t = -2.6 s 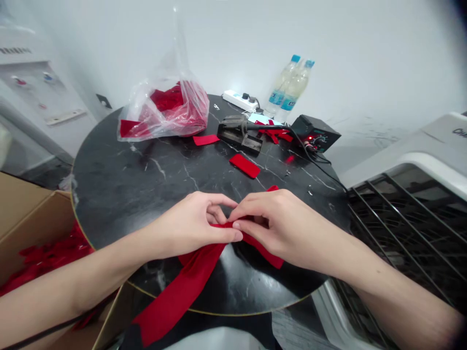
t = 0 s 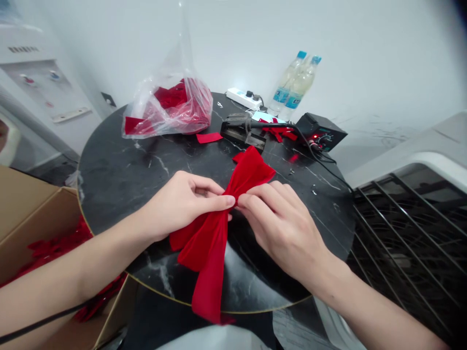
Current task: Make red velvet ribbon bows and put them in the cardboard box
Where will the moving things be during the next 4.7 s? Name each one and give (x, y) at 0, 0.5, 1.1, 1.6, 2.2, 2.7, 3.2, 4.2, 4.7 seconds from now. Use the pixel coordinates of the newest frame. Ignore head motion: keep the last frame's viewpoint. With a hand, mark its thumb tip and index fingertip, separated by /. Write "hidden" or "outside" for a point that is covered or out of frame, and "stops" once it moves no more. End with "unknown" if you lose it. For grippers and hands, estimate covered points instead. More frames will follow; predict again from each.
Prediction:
red velvet ribbon bow: (230, 199) (229, 194) (222, 186) (234, 206) (229, 202) (232, 205) (240, 209) (247, 214) (233, 194)
left hand: (236, 206)/(233, 204) (236, 196)/(229, 193) (231, 191)/(226, 189) (238, 207)/(235, 202) (234, 205)/(231, 202) (238, 208)/(234, 207) (242, 211)/(228, 183) (241, 219)/(249, 217) (235, 198)/(235, 194)
right hand: (245, 207)/(240, 210) (232, 214)/(230, 209) (259, 275)/(249, 262) (250, 226)/(247, 219) (244, 248)/(241, 262) (248, 211)/(246, 213) (242, 216)/(236, 230) (247, 212)/(241, 225) (278, 152)/(276, 171)

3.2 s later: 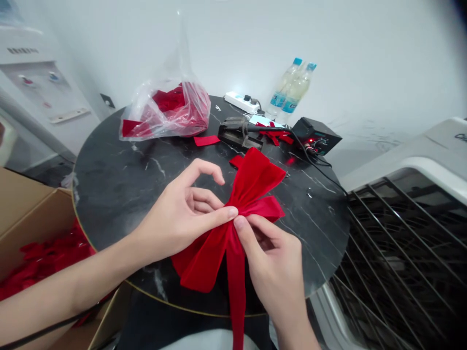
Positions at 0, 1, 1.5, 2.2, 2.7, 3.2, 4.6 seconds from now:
red velvet ribbon bow: (234, 212) (240, 217) (228, 197) (218, 190) (214, 193) stops
black soldering iron: (263, 129) (263, 129) (263, 129) (275, 126) (289, 192) (267, 198) (266, 209)
left hand: (235, 214)/(223, 187) (235, 222)/(243, 220) (229, 201)/(229, 197) (217, 194)/(220, 189) (214, 198)/(218, 192) stops
right hand: (236, 219)/(230, 233) (240, 215)/(235, 228) (273, 156)/(271, 174) (271, 125)/(271, 128) (293, 196)/(299, 189) (254, 198)/(256, 194) (254, 214)/(255, 204)

